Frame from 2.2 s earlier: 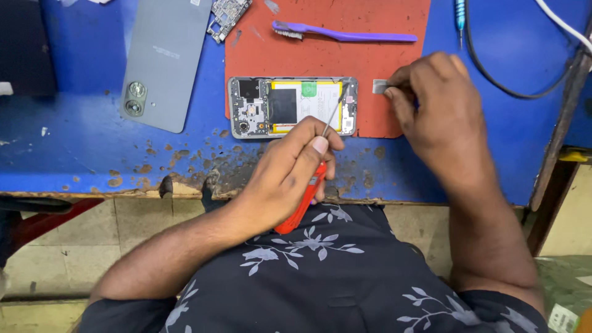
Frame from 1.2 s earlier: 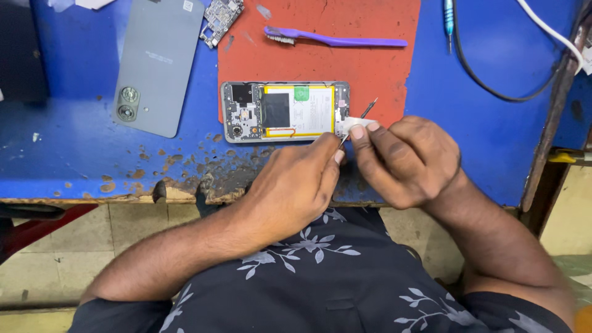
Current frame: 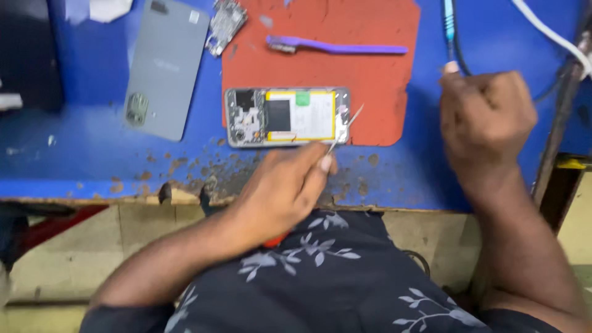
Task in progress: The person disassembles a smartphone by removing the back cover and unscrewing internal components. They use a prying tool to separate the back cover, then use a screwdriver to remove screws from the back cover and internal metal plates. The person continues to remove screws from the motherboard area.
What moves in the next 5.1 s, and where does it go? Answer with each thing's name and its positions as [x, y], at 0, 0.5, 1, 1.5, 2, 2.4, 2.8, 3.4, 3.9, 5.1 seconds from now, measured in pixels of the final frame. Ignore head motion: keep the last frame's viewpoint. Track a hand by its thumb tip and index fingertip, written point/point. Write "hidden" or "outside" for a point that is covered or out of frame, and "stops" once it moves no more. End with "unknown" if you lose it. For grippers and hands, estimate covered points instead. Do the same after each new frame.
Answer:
red rotary tool with thin metal shaft: [296, 205] [357, 173] [391, 190] [425, 160] [418, 165] [404, 170] [406, 171] [406, 179] [405, 179] [401, 167]
small silver razor blade: [385, 117] [395, 95] stops
opened smartphone with exposed battery: [288, 117] [288, 117] [288, 117] [288, 117] [288, 117] [288, 117] [306, 118] [322, 131] stops
left hand: [327, 166]/[332, 170] [340, 116]/[370, 122] [104, 38]/[128, 49] [293, 132]/[300, 111] [336, 114]/[336, 106] [274, 108]/[249, 83] [301, 154]/[285, 104] [324, 168]/[301, 137] stops
right hand: [437, 70]/[437, 70] [353, 184]/[350, 139] [381, 196]/[380, 155] [405, 164]/[445, 147] [403, 173]/[435, 154] [390, 177]/[416, 157] [393, 175]/[415, 154] [392, 184]/[416, 167] [390, 182]/[415, 169] [386, 171]/[411, 154]

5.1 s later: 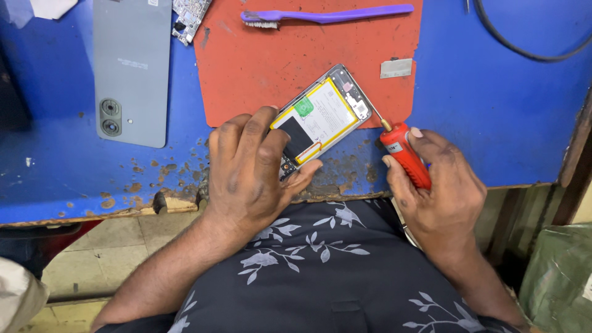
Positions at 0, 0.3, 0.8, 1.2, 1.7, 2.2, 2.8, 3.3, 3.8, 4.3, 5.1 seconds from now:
red rotary tool with thin metal shaft: [405, 154] [404, 153] [403, 149] [405, 149] [405, 149] [393, 150] [429, 141] [441, 119] [438, 121] [428, 129] [390, 143]
opened smartphone with exposed battery: [305, 125] [303, 126] [302, 126] [300, 126] [298, 127] [301, 125] [281, 122] [269, 118] stops
left hand: [317, 163]/[285, 134] [315, 163]/[284, 132] [314, 163]/[281, 134] [312, 162]/[280, 134] [310, 162]/[277, 136] [313, 168]/[280, 138] [274, 162]/[253, 116] [252, 154]/[247, 97] [253, 153]/[243, 97] [251, 153]/[241, 88] [264, 158]/[241, 110]
right hand: [389, 158]/[416, 139] [388, 158]/[416, 136] [389, 153]/[415, 133] [390, 153]/[415, 132] [392, 154]/[420, 132] [382, 158]/[405, 134] [412, 146]/[439, 125] [427, 129]/[448, 107] [418, 127]/[442, 106] [407, 134]/[436, 112] [376, 150]/[398, 127]

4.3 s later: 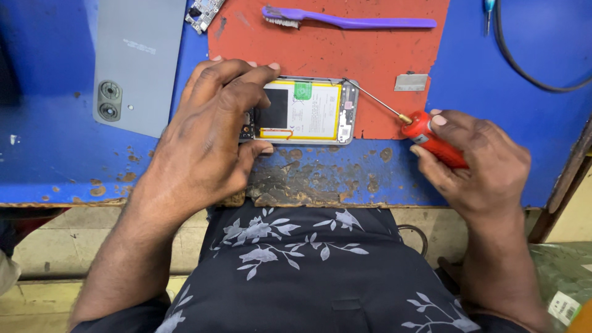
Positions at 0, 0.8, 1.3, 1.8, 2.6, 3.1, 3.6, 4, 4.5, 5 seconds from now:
red rotary tool with thin metal shaft: [433, 138] [396, 148] [388, 153] [378, 152] [356, 165] [354, 166] [347, 173] [368, 187] [385, 227] [393, 168]
opened smartphone with exposed battery: [288, 110] [287, 113] [294, 113] [311, 108] [320, 96] [320, 97] [320, 96] [314, 97] stops
left hand: [262, 144]/[266, 77] [274, 152]/[263, 99] [286, 152]/[272, 106] [312, 156]/[291, 107] [297, 163]/[264, 121] [289, 161]/[258, 104] [283, 158]/[262, 99] [258, 177]/[259, 156] [243, 258]/[230, 241] [183, 84]/[184, 83]
right hand: [411, 142]/[442, 122] [381, 154]/[405, 133] [377, 160]/[397, 134] [365, 160]/[385, 135] [347, 172]/[360, 146] [345, 173]/[354, 150] [341, 184]/[351, 155] [353, 200]/[367, 163] [398, 231]/[388, 206] [374, 180]/[412, 146]

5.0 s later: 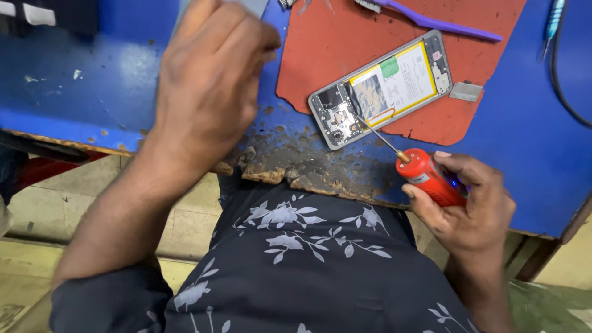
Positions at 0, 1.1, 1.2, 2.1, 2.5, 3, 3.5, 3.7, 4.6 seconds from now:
red rotary tool with thin metal shaft: [427, 178] [455, 188] [444, 184] [405, 158] [432, 78] [401, 75] [378, 168] [391, 187] [467, 175]
left hand: [257, 54]/[261, 51] [254, 56]/[262, 56] [253, 34]/[265, 24] [277, 96]/[277, 104] [267, 88]/[275, 73] [288, 106]/[283, 71] [329, 153]/[317, 73] [331, 151]/[316, 71] [314, 140]/[329, 72]
right hand: [404, 186]/[452, 158] [419, 195]/[455, 167] [414, 192]/[452, 165] [393, 172]/[413, 144] [432, 87]/[433, 76] [417, 83]/[414, 72] [380, 189]/[394, 159] [385, 207]/[408, 187] [464, 197]/[486, 169]

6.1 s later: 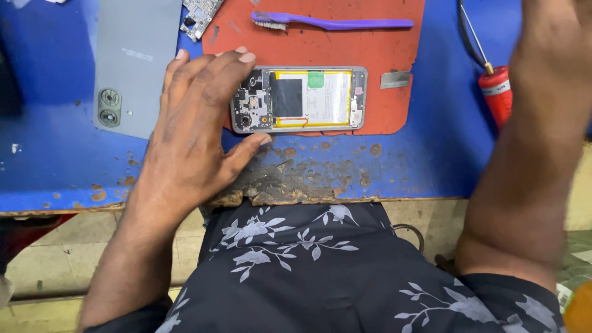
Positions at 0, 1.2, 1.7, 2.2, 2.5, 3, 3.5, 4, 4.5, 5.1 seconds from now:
purple toothbrush: [332, 23] [324, 28] hidden hidden hidden outside stops
teal precision screwdriver: hidden hidden hidden [376, 129] [384, 127] [390, 127] [394, 131] [418, 130] [442, 128] [418, 128]
left hand: [264, 139]/[246, 59] [297, 50]/[301, 27] unknown
right hand: [518, 6]/outside [353, 139]/[357, 146] [347, 138]/[352, 142] [368, 119]/[367, 123] [373, 117]/[377, 116] [377, 121]/[383, 119] [380, 124]/[380, 125] [387, 128]/[384, 128] [420, 121]/[456, 101] [397, 116]/[422, 100]

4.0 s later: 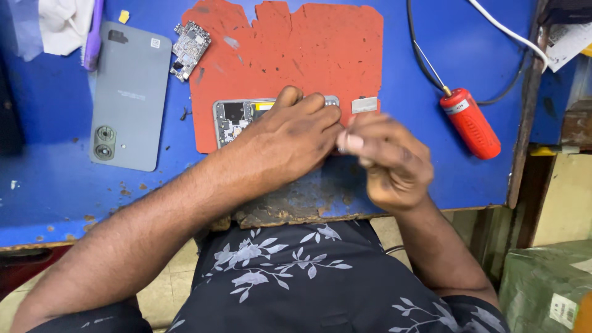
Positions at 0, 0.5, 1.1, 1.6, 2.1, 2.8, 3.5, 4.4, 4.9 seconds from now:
teal precision screwdriver: [381, 149] [401, 147] [382, 148] [360, 165] [363, 160] [367, 152] hidden [416, 136] [382, 133]
left hand: [327, 150]/[327, 141] [329, 147]/[322, 139] [289, 83]/[288, 72] [280, 72]/[281, 64] [290, 70]/[290, 60] [326, 143]/[328, 134] [335, 147]/[337, 134] [341, 145]/[331, 132] [275, 74]/[271, 69]
right hand: [359, 150]/[351, 150] [385, 142]/[408, 124] [367, 139]/[383, 125] [340, 165]/[338, 174] [349, 164]/[342, 164] [354, 150]/[351, 153] [357, 153]/[354, 152] [417, 135]/[438, 120] [386, 117]/[382, 112]

